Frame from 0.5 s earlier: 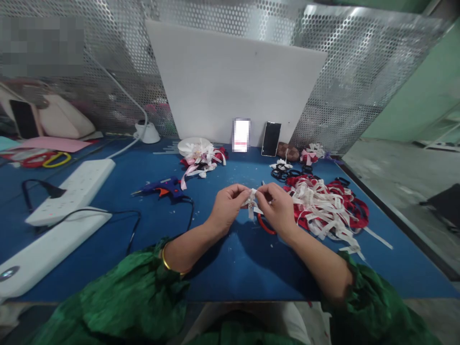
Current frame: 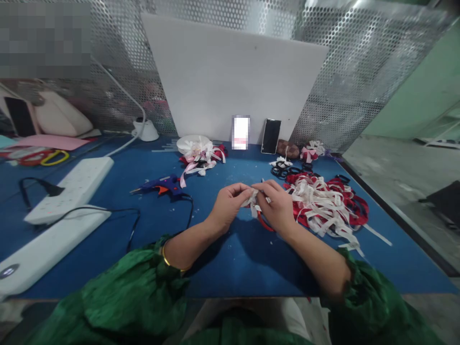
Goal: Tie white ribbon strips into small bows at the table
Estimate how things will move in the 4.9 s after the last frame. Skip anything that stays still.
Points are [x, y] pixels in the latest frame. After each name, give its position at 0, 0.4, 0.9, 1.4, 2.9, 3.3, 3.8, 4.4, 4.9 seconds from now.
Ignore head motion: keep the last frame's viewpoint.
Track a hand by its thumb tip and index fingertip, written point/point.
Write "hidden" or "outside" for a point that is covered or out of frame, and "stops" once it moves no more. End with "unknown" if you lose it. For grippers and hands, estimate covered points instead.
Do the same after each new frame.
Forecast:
left hand: [255, 189]/[254, 195] [255, 192]/[255, 191] [254, 191]/[253, 193] [245, 184]/[244, 186] [255, 192]/[251, 193] [252, 184]/[250, 185] [249, 185]/[250, 186] [250, 187]/[249, 185] [252, 189]/[247, 190]
right hand: [260, 192]/[252, 190] [262, 192]/[258, 196] [259, 194]/[257, 197] [256, 196]/[253, 192] [256, 190]/[254, 195] [263, 183]/[262, 189] [258, 188]/[257, 190] stops

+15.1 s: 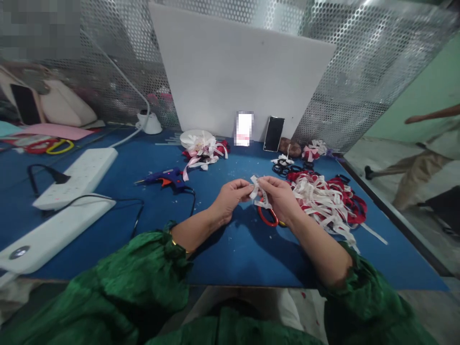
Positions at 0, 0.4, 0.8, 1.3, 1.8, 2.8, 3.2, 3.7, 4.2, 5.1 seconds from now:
white ribbon bow: [257, 188] [258, 184] [257, 183] [256, 184] [256, 183] [253, 182] [253, 182] [254, 179] [252, 183] [254, 195]
left hand: [257, 187]/[252, 191] [254, 181]/[252, 186] [252, 182]/[249, 185] [250, 180]/[247, 182] [251, 182]/[248, 185] [255, 184]/[253, 188] [254, 184]/[249, 190] [254, 181]/[254, 190] [254, 184]/[253, 188] [261, 193]/[253, 200]
right hand: [259, 182]/[259, 184] [257, 186]/[259, 185] [254, 188]/[255, 186] [251, 190]/[254, 192] [254, 185]/[256, 195] [251, 189]/[255, 198] [249, 191]/[252, 205] [254, 184]/[253, 197] [248, 195]/[252, 200] [257, 184]/[259, 192]

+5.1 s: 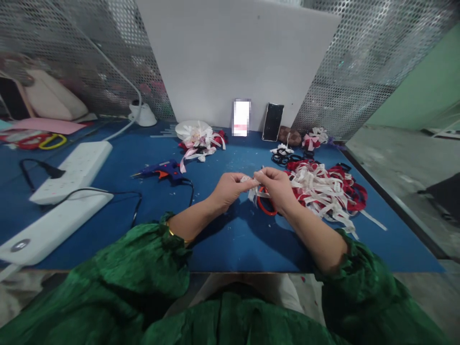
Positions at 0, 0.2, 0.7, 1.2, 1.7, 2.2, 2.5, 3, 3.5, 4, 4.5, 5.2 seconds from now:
white ribbon bow: [252, 185] [253, 184] [255, 181] [260, 181] [254, 175] [255, 177] [252, 179] [252, 173] [252, 176] [250, 174] [248, 176] [251, 180]
left hand: [259, 183]/[251, 190] [259, 181]/[250, 191] [256, 177]/[254, 180] [260, 183]/[256, 189] [253, 173]/[250, 178] [251, 173]/[249, 174] [250, 173]/[248, 175] [251, 170]/[249, 177] [249, 167]/[248, 175] [254, 174]/[253, 173] [255, 174]/[253, 178] [256, 179]/[254, 182]

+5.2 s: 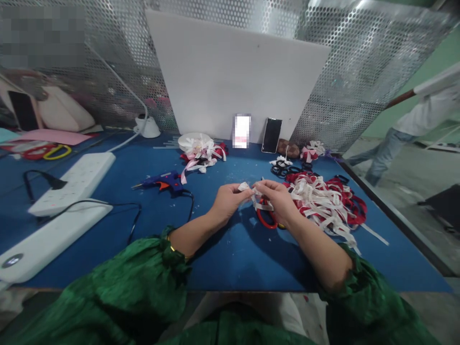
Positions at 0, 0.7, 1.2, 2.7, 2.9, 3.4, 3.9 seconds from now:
left hand: [257, 192]/[254, 194] [262, 199]/[255, 203] [256, 189]/[254, 194] [254, 189]/[250, 194] [251, 186]/[248, 191] stops
right hand: [257, 186]/[256, 189] [254, 189]/[257, 193] [258, 186]/[257, 191] [252, 189]/[254, 196] [250, 187]/[251, 194] [250, 194]/[251, 199] [247, 192]/[248, 203]

